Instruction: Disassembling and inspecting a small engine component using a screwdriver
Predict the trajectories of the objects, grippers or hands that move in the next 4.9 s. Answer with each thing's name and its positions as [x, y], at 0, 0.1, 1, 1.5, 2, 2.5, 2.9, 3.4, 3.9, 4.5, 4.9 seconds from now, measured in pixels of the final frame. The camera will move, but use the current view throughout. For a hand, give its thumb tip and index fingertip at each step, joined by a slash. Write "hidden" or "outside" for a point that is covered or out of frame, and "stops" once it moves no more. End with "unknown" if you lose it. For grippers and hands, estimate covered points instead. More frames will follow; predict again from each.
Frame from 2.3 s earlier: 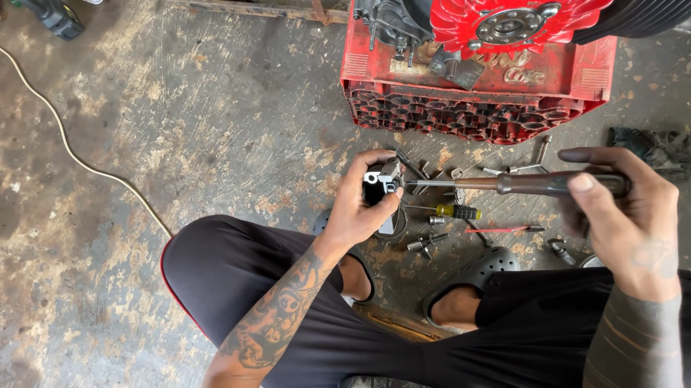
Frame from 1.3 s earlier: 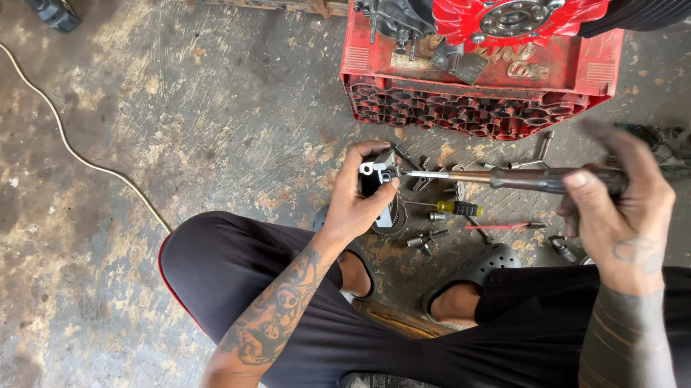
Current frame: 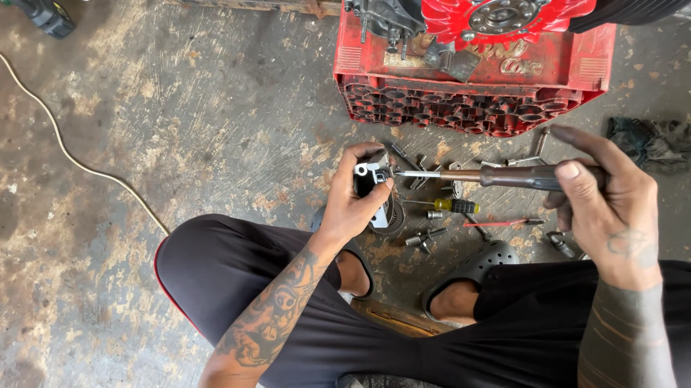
silver cast metal gear selector housing: [373, 185] [371, 185] [370, 183] [375, 185] [381, 187] [382, 175] [372, 169] [370, 168] [385, 168] [401, 170] [404, 179]
large screwdriver with dark brown handle: [501, 174] [501, 173] [497, 171] [509, 170] [528, 157] [543, 172] [509, 186] [480, 201] stops
notched metal selector disc with shaft: [457, 189] [457, 189] [457, 189] [457, 189] [457, 189] [457, 189] [457, 189] [457, 189] [459, 186] [463, 136] [432, 179]
left hand: [385, 184]/[377, 148] [385, 184]/[377, 149] [385, 182]/[376, 147] [390, 186]/[385, 152] [397, 187]/[393, 153] [379, 162]/[387, 135] [358, 141]/[375, 142] [351, 137]/[374, 140] [373, 150]/[385, 136] [389, 187]/[394, 133] [390, 193]/[405, 144]

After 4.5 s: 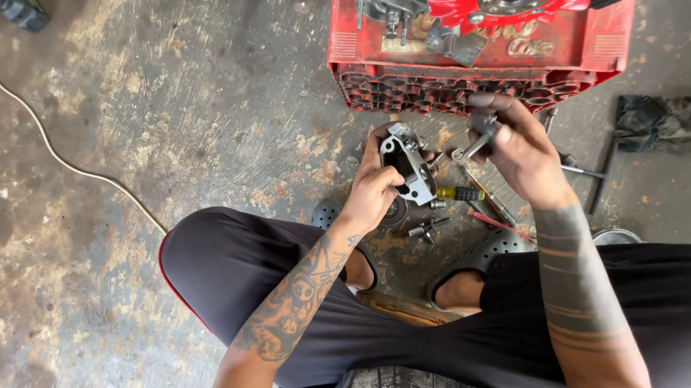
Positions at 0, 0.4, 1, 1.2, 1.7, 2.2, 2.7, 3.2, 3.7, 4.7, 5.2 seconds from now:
silver cast metal gear selector housing: [408, 165] [412, 176] [406, 185] [406, 188] [397, 165] [410, 174] [414, 176] [413, 174] [390, 164] [387, 170] [394, 170]
notched metal selector disc with shaft: [483, 136] [459, 199] [423, 210] [414, 214] [417, 178] [432, 176] [436, 167] [432, 154] [404, 142] [380, 143] [384, 143]
left hand: [396, 183]/[399, 125] [397, 190]/[412, 138] [392, 194]/[408, 144] [393, 186]/[409, 149] [375, 184]/[383, 114] [406, 185]/[407, 133] [411, 185]/[407, 150] [405, 189]/[406, 140] [382, 178]/[390, 137] [397, 190]/[388, 141] [392, 181]/[390, 149]
right hand: [496, 131]/[473, 99] [450, 225]/[450, 162] [428, 243]/[424, 182] [420, 248]/[416, 191] [417, 213]/[428, 159] [440, 182]/[444, 162] [448, 166]/[449, 152] [462, 178]/[449, 146] [486, 136]/[481, 125] [402, 210]/[398, 154] [401, 201]/[396, 148]

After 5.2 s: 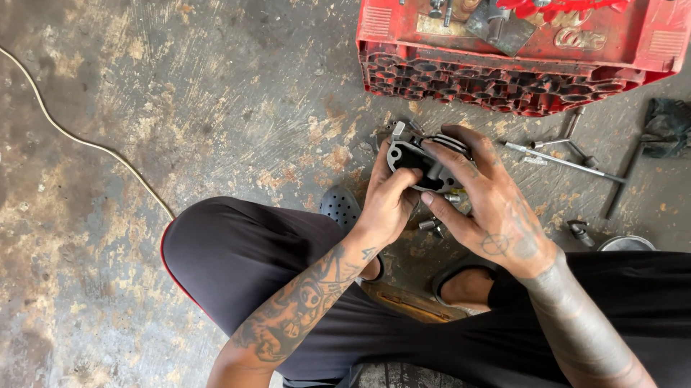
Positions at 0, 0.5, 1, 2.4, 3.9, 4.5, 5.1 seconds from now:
silver cast metal gear selector housing: [417, 164] [418, 167] [411, 162] [417, 157] [427, 157] [432, 159] [436, 166]
notched metal selector disc with shaft: [448, 148] [448, 151] [429, 144] [443, 144] [456, 143] [465, 149] [464, 152]
small dark metal lever arm: hidden hidden hidden hidden [431, 171] [443, 184] [455, 198]
left hand: [414, 176]/[415, 141] [412, 161]/[417, 149] [396, 149]/[419, 146] [405, 159]/[404, 134] [412, 171]/[421, 135] [415, 187]/[432, 130] [419, 193]/[437, 137]
right hand: [428, 200]/[428, 143] [424, 202]/[424, 146] [468, 176]/[461, 130] [462, 144]/[460, 132] [447, 186]/[441, 168] [446, 204]/[432, 181] [458, 204]/[453, 185]

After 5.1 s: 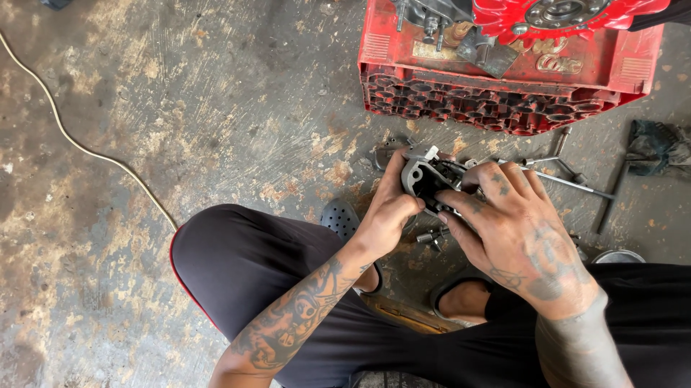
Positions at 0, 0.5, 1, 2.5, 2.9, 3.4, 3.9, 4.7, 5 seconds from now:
silver cast metal gear selector housing: [429, 181] [425, 175] [418, 177] [440, 240] [508, 306] [555, 273] [612, 295] [542, 274] [548, 279]
notched metal selector disc with shaft: [455, 168] [452, 164] [450, 164] [504, 230] [607, 312] [629, 261] outside [624, 295] [630, 296]
small dark metal lever arm: [445, 209] [432, 201] [421, 192] hidden [498, 297] [546, 286] [597, 326] [523, 284] [525, 288]
left hand: [413, 206]/[429, 154] [408, 200]/[424, 149] [402, 206]/[414, 147] [448, 273]/[449, 204] [512, 343]/[521, 266] [509, 276]/[524, 196] [588, 348]/[607, 207] [535, 320]/[546, 217] [540, 329]/[545, 225]
right hand: [448, 215]/[443, 197] [443, 204]/[445, 190] [445, 207]/[448, 189] [460, 250]/[461, 250] [514, 295]/[526, 308] [544, 325]/[684, 265] [583, 325]/outside [646, 357]/[651, 307] [642, 352]/[654, 317]

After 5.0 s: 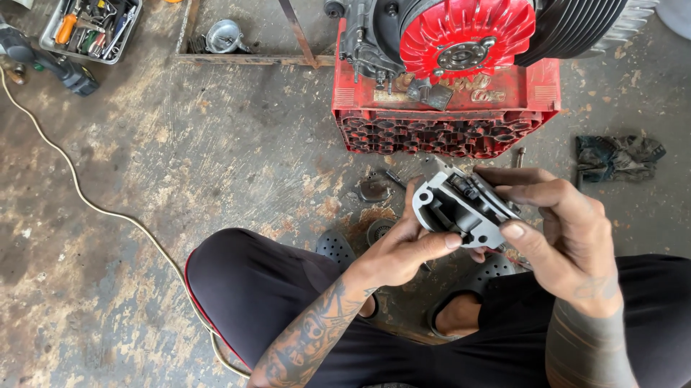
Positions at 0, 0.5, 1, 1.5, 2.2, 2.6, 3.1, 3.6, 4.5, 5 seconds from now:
silver cast metal gear selector housing: [456, 210] [440, 211] [451, 221] [443, 248] [410, 209] [397, 296] [410, 208] [433, 208] [485, 187] [488, 206]
notched metal selector disc with shaft: [491, 197] [482, 208] [502, 227] [503, 255] [458, 221] [465, 351] [466, 218] [497, 203] [521, 183] [520, 203]
small dark metal lever arm: [443, 220] hidden hidden hidden hidden hidden hidden hidden [474, 206] [472, 221]
left hand: [453, 245]/[451, 175] [447, 244]/[429, 175] [465, 258]/[445, 182] [472, 276]/[437, 192] [458, 249]/[453, 214] [451, 322]/[436, 220] [443, 249]/[455, 203] [456, 252]/[479, 208] [464, 209]/[481, 149] [467, 239]/[478, 163]
right hand: [507, 235]/[506, 207] [501, 250]/[502, 222] [503, 273]/[491, 204] [468, 283]/[475, 206] [445, 276]/[431, 202] outside/[440, 359] [470, 281]/[465, 222] [515, 256]/[506, 214] [544, 206]/[525, 177] [546, 241]/[526, 199]

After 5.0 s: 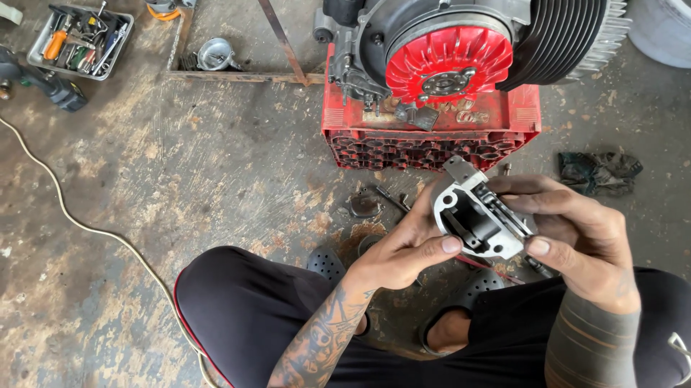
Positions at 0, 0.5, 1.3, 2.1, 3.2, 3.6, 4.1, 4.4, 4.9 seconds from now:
silver cast metal gear selector housing: [475, 216] [482, 231] [466, 221] [417, 216] [343, 157] [348, 157] [358, 163] [378, 165] [427, 162]
notched metal selector disc with shaft: [505, 212] [517, 228] [496, 218] [447, 219] [360, 152] [363, 152] [373, 159] [396, 161] [461, 158]
small dark metal lever arm: [461, 230] [470, 248] [454, 237] [411, 233] [343, 169] [347, 166] [355, 174] [374, 177] [425, 181]
left hand: [456, 247]/[466, 175] [463, 264]/[474, 188] [448, 252]/[456, 178] [393, 230]/[444, 182] [334, 167]/[340, 144] [339, 163]/[343, 148] [348, 172]/[351, 151] [366, 174]/[372, 158] [411, 171]/[425, 139]
right hand: [531, 248]/[511, 209] [543, 266]/[524, 220] [513, 248]/[498, 210] [594, 202]/[550, 160] [418, 208]/[422, 205] [401, 215]/[402, 208] [397, 214]/[404, 207] [399, 190]/[406, 183] [502, 137]/[506, 125]

